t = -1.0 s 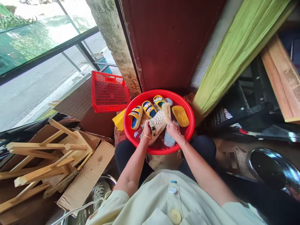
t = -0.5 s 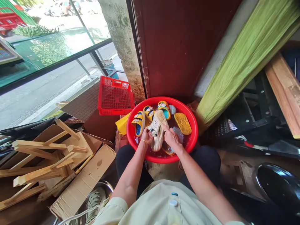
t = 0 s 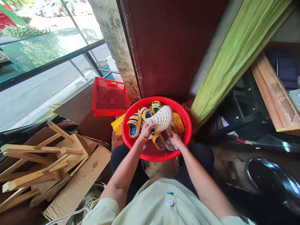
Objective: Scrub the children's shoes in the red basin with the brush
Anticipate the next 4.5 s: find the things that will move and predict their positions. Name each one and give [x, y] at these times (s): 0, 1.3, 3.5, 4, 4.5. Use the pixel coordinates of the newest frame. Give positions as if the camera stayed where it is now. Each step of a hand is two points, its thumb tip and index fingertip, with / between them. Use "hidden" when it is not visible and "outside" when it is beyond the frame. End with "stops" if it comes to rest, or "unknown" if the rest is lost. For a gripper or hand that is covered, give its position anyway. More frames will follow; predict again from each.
scrub brush with blue handle: [171, 136] [171, 137] [160, 136] [166, 138] [172, 135]
white perforated clog: [159, 119] [151, 128] [149, 135] stops
left hand: [156, 124]/[156, 122] [159, 135]/[160, 132] [162, 138]/[162, 133] unknown
right hand: [170, 137]/[168, 131] [170, 135]/[170, 131] [166, 141]/[163, 133] [166, 144]/[164, 137] [173, 138]/[172, 132]

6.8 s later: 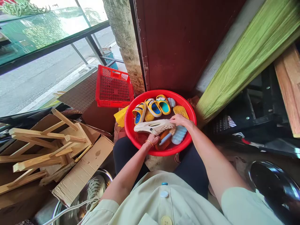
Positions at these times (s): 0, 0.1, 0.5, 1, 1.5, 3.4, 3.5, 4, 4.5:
scrub brush with blue handle: [168, 136] [168, 136] [168, 136] [172, 129] [174, 129] [181, 125] [179, 126] [177, 128] [174, 129]
white perforated clog: [155, 126] [155, 127] [153, 127] [150, 128] [146, 129] hidden hidden [148, 129] [148, 129]
right hand: [169, 123]/[169, 123] [170, 123]/[169, 123] [174, 125]/[172, 120] [171, 129]/[175, 123] [175, 133]/[179, 121] [179, 127]/[183, 125] [178, 128]/[182, 125] [174, 130]/[182, 121] [172, 133]/[173, 122]

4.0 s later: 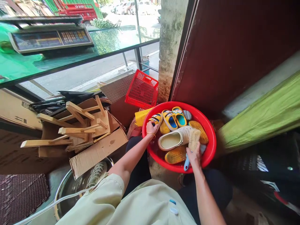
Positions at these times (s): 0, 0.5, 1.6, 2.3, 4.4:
scrub brush with blue handle: [192, 147] [189, 147] [176, 139] [174, 140] [176, 128]
yellow and blue strap sandal: [155, 121] [156, 121] [164, 132] stops
left hand: [157, 124]/[154, 123] [158, 130]/[152, 120] [166, 140]/[162, 129] [165, 140]/[168, 136] [161, 134]/[164, 137]
right hand: [188, 148]/[199, 141] [184, 150]/[189, 139] [176, 141]/[175, 134] [174, 144]/[172, 134] [177, 135]/[175, 127]

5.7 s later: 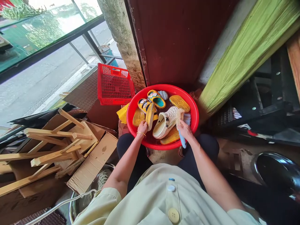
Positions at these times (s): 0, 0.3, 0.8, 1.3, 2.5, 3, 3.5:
scrub brush with blue handle: [180, 125] [176, 126] [172, 125] [172, 131] [166, 124] [169, 126] [172, 125]
right hand: [178, 125]/[178, 120] [175, 127]/[175, 120] [171, 126]/[168, 120] [172, 126]/[170, 126] [163, 129]/[163, 119] [166, 129]/[166, 120] [169, 124]/[171, 118]

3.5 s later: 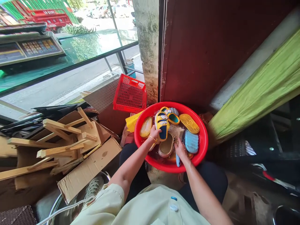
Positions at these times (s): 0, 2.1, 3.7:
scrub brush with blue handle: [179, 145] [172, 153] [163, 150]
yellow and blue strap sandal: [162, 125] [154, 140] [159, 136]
left hand: [162, 130]/[160, 126] [167, 150]/[166, 137] [154, 133]/[153, 133]
right hand: [176, 143]/[178, 137] [170, 153]/[167, 146] [162, 152]/[159, 144]

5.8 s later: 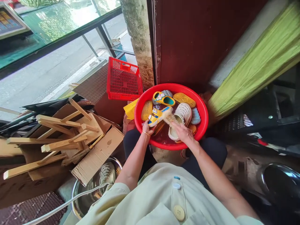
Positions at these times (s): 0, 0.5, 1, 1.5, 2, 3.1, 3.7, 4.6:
scrub brush with blue handle: [176, 127] [169, 130] [172, 127] [172, 128] [171, 129] [166, 121] [173, 117] [179, 119]
yellow and blue strap sandal: [159, 116] [158, 114] [160, 124] [160, 126] stops
yellow child's clog: [147, 111] [147, 111] [147, 111] [149, 110] [153, 113] [158, 121] [159, 120] [162, 119]
right hand: [174, 129]/[170, 123] [169, 133]/[166, 126] [171, 128]/[169, 123] [170, 129]/[169, 124] [171, 130]/[168, 125] [167, 128]/[164, 121] [173, 117]/[172, 112] [176, 117]/[176, 112]

